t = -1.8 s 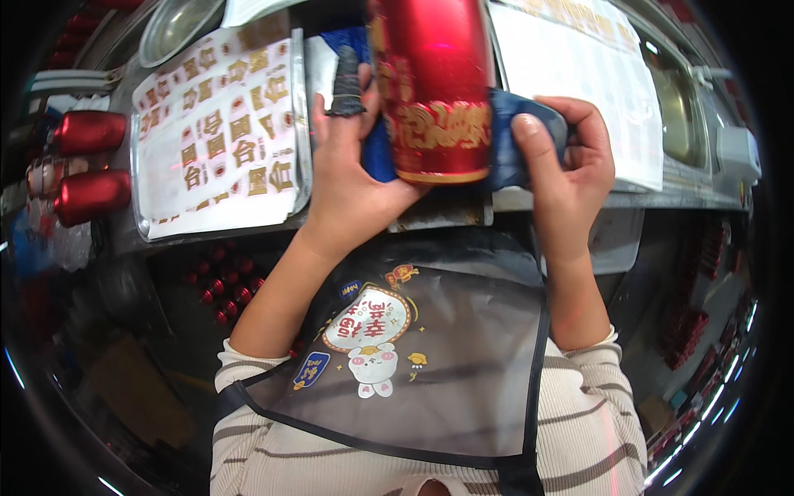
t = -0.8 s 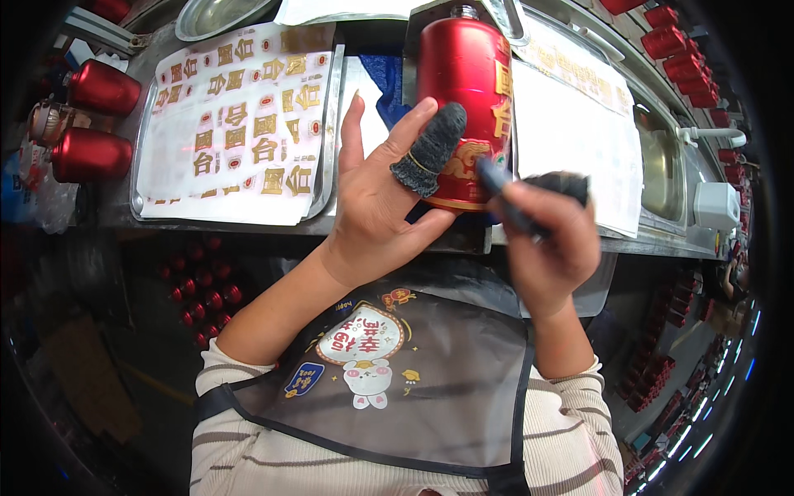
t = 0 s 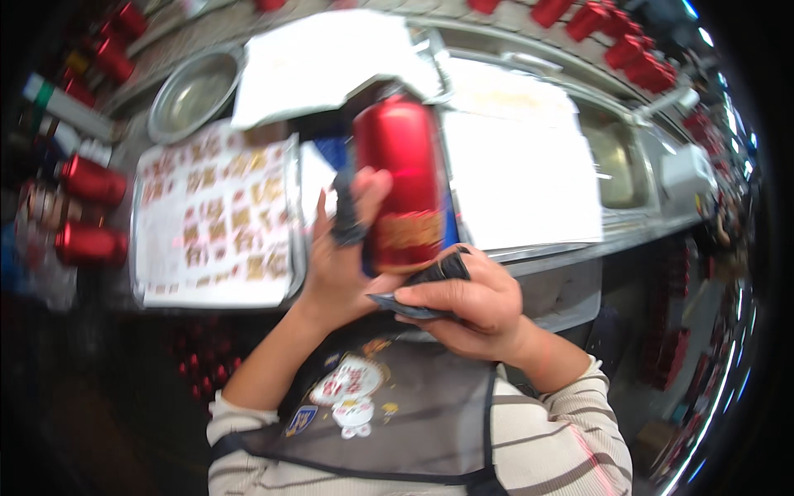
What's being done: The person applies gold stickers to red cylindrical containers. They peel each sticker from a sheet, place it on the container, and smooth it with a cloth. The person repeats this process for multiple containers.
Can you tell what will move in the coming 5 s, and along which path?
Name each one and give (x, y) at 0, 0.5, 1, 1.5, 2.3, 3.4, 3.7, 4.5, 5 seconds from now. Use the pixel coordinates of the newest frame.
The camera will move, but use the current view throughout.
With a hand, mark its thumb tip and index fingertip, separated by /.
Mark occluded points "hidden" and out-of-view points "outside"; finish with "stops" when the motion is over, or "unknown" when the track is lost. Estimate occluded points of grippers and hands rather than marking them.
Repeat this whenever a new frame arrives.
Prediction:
red bottle with gold decals: (399, 180) (387, 182) (393, 184) (387, 187) hidden (330, 473) (329, 474) hidden hidden
red bottle: (92, 243) (92, 243) (92, 243) (92, 243) (92, 243) (92, 243) (92, 243) (92, 243) (80, 224)
blue squeegee card: (407, 306) (436, 239) (470, 234) hidden hidden hidden hidden hidden (550, 274)
left hand: (405, 262)/(378, 180) (392, 264)/(357, 188) (298, 79)/(313, 98) (342, 86)/(349, 107) outside (328, 477)/(334, 479) (327, 478)/(331, 481) (208, 402)/(216, 400) (75, 223)/(61, 254)
right hand: (419, 310)/(405, 292) (439, 227)/(445, 213) (443, 238)/(447, 212) (399, 254)/(436, 175) (236, 297)/(190, 312) (369, 178)/(365, 146) (360, 190)/(360, 158) (329, 324)/(335, 310) (508, 227)/(495, 219)

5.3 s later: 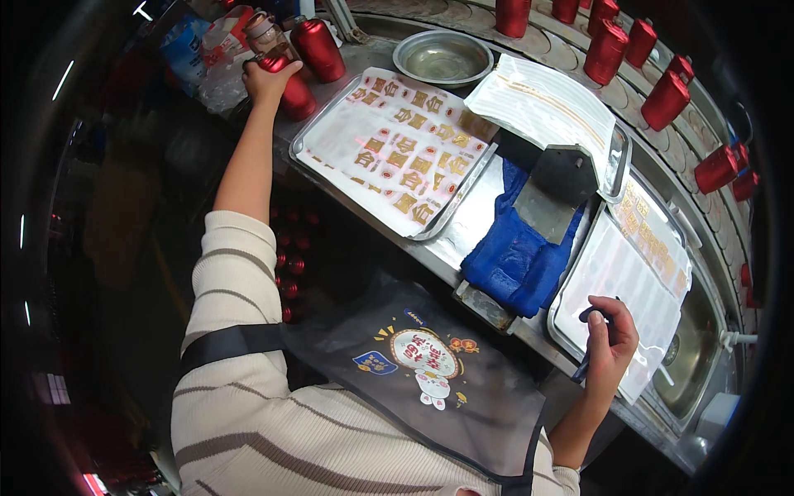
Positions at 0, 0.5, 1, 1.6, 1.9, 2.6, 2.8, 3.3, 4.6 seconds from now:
red bottle: (288, 87) (320, 93) (528, 259) (511, 234) (513, 240) (516, 236) (522, 229) (525, 233) (524, 243)
blue squeegee card: (582, 367) hidden hidden hidden hidden (540, 358) (627, 403) (622, 405) hidden
white cover sheet: (620, 298) (620, 298) (620, 298) (620, 298) (620, 298) (611, 314) (640, 322) (659, 357) hidden
left hand: (299, 63)/(256, 63) (288, 54)/(283, 49) (534, 200)/(543, 206) (545, 225)/(527, 187) (544, 209)/(533, 190) (546, 213)/(532, 191) (550, 222)/(527, 193) (536, 213)/(524, 189) (532, 251)/(537, 202)
right hand: (592, 313)/(591, 303) (545, 266)/(552, 244) (473, 311)/(572, 263) (507, 315)/(554, 264) (538, 336)/(552, 325) (564, 321)/(568, 320) (664, 360)/(661, 361) (652, 369)/(655, 378) (512, 332)/(555, 284)

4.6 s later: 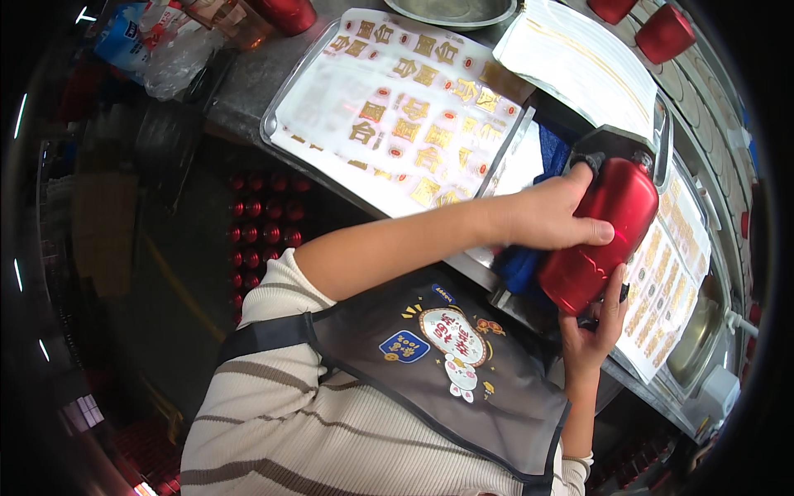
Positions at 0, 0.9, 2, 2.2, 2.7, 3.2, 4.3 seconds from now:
blue squeegee card: hidden hidden (635, 374) (613, 364) (571, 346) (575, 350) (563, 332)
thin gold strip decal: hidden (574, 66) (637, 277) (554, 279) (565, 272) (571, 280) (563, 270)
left hand: (604, 239)/(596, 171) (515, 37)/(484, 15) (618, 251)/(645, 209) (536, 262)/(548, 222) (542, 250)/(553, 213) (554, 262)/(565, 193) (551, 255)/(561, 203)
right hand: (565, 307)/(612, 264) (591, 330)/(629, 287) (646, 311)/(642, 305) (568, 301)/(570, 297) (582, 289)/(582, 292) (588, 297)/(588, 301) (573, 276)/(583, 289)

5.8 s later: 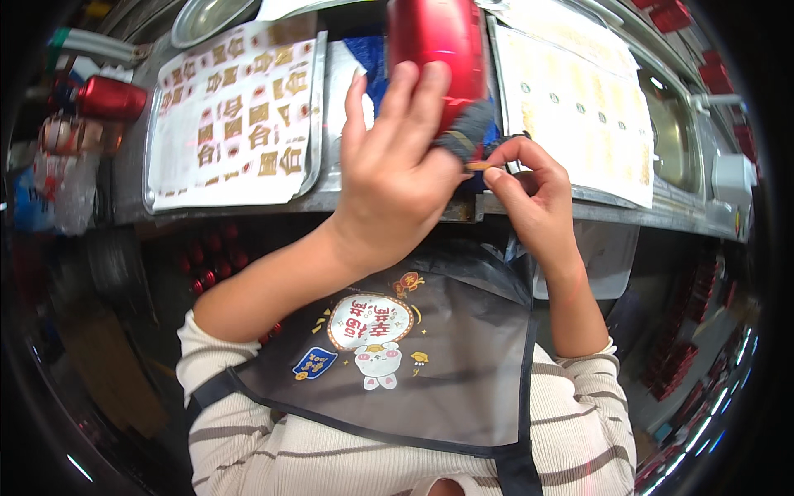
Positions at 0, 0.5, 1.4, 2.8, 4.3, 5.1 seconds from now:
blue squeegee card: (514, 246) (531, 248) (522, 247) (530, 263) (524, 242) (519, 241)
thin gold strip decal: (478, 165) (451, 169) (447, 169) (448, 175) (453, 167) (456, 172)
left hand: (449, 169)/(467, 122) (403, 198)/(396, 169) (430, 178)/(423, 115) (401, 205)/(395, 176) (449, 177)/(464, 159) (406, 194)/(424, 172)
right hand: (489, 175)/(493, 174) (502, 172)/(507, 178) (490, 176)/(495, 177) (509, 181)/(511, 183) (496, 169)/(495, 170) (494, 169)/(491, 172)

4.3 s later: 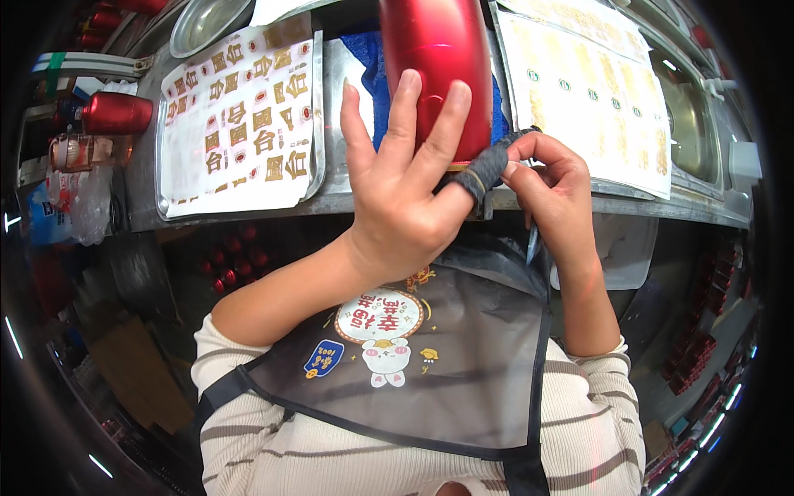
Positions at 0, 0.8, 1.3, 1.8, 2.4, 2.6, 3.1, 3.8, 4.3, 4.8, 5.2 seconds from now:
blue squeegee card: (533, 243) (528, 241) (521, 242) (463, 248) (480, 248) (492, 244) (489, 249) (497, 250) (492, 244) (471, 253) (488, 250)
thin gold strip decal: (458, 166) (462, 171) (442, 171) (456, 169) (448, 169) (430, 167) (445, 170) (422, 171) (438, 170) (439, 168) (414, 172)
left hand: (454, 177)/(468, 158) (412, 196)/(427, 174) (433, 183)/(412, 123) (416, 207)/(402, 177) (417, 199)/(419, 173) (427, 187)/(448, 155) (433, 168)/(406, 111) (449, 169)/(409, 99) (411, 209)/(387, 155) (424, 211)/(420, 174) (426, 183)/(448, 143)
right hand: (502, 167)/(501, 167) (500, 166)/(498, 169) (494, 160)/(489, 155) (430, 169)/(491, 137) (473, 155)/(494, 145) (488, 156)/(493, 142) (456, 163)/(492, 146) (474, 163)/(492, 146) (480, 156)/(493, 143) (444, 165)/(489, 142) (476, 163)/(486, 145)

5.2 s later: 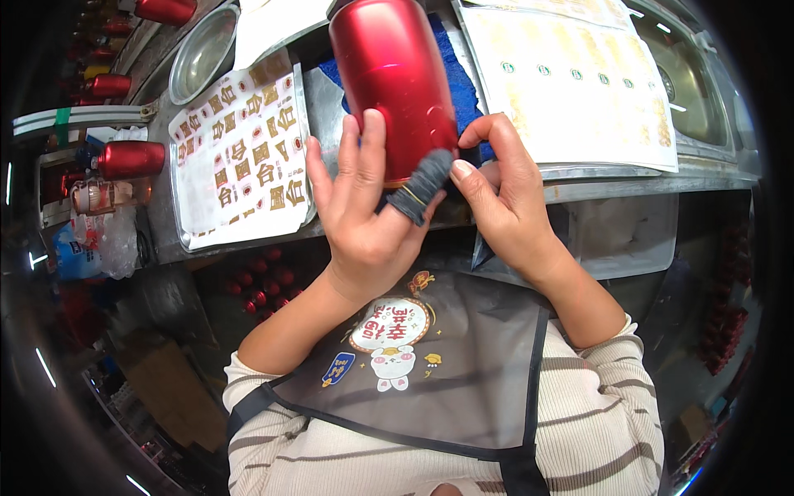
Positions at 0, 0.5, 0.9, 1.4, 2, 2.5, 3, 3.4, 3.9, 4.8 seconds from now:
red bottle: (397, 89) (394, 87) (393, 90) (391, 91) (407, 81) (406, 84) (407, 96) (408, 94) (413, 90) (419, 86)
blue squeegee card: (481, 252) (473, 252) (467, 252) hidden hidden hidden (542, 24) (549, 12) (636, 24) (524, 165)
thin gold strip decal: (399, 185) (436, 178) (394, 185) (401, 183) (418, 178) (432, 187) (433, 201) (434, 205) (440, 195) (431, 192)
gold square text decal: hidden hidden hidden hidden hidden hidden hidden hidden outside (424, 74)
left hand: (416, 193)/(426, 153) (402, 218)/(383, 188) (406, 209)/(413, 180) (398, 181)/(371, 120) (415, 173)/(401, 104) (454, 182)/(367, 81) (453, 197)/(343, 98) (460, 204)/(361, 95) (457, 191)/(374, 87) (402, 88)/(368, 61)
right hand: (458, 167)/(467, 148) (414, 181)/(455, 136) (448, 165)/(461, 143) (448, 224)/(429, 206) (466, 221)/(434, 206) (488, 219)/(477, 197) outside outside outside (444, 80)/(470, 49)

